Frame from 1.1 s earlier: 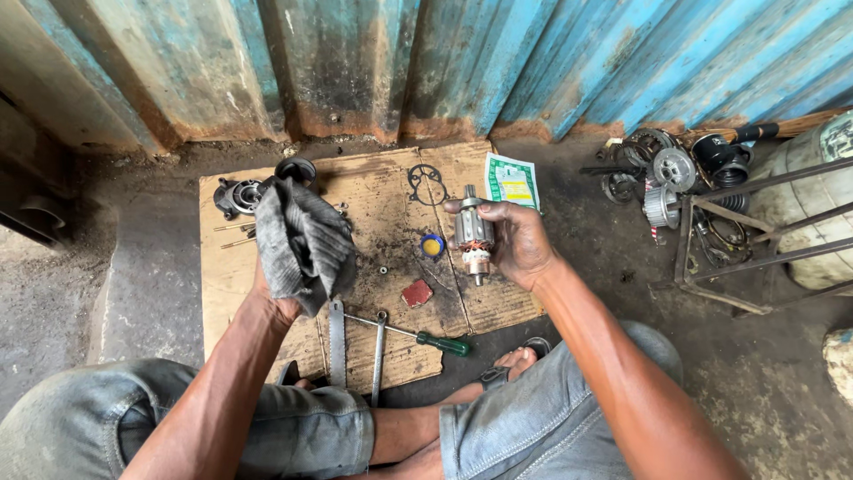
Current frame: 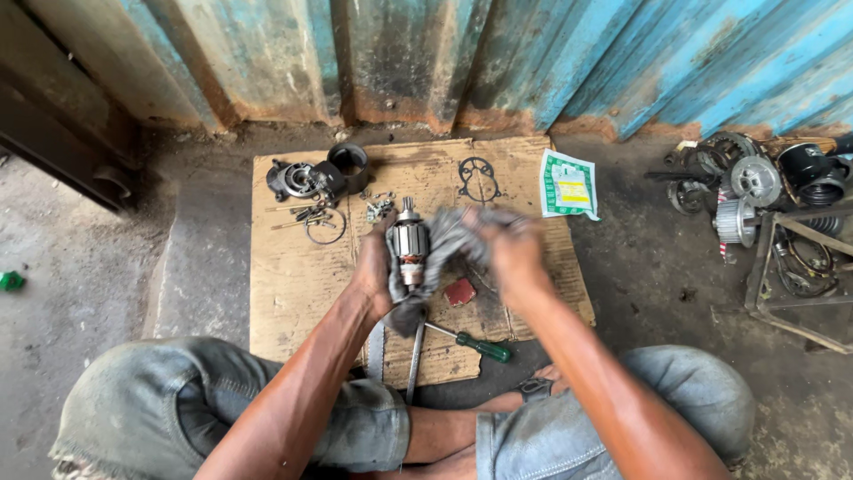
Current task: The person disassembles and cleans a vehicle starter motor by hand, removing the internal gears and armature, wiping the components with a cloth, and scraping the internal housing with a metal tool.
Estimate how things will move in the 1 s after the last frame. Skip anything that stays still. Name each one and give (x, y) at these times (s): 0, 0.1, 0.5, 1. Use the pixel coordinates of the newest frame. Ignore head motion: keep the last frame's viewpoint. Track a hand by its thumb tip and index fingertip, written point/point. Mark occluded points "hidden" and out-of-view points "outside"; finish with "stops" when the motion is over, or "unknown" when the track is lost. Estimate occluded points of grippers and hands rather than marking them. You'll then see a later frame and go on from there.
dirty gray cloth: (440, 251) (432, 257) (423, 268) (424, 275)
right hand: (458, 223)/(457, 222) (441, 225)/(446, 220) (411, 254)/(419, 235) (417, 261)/(425, 254)

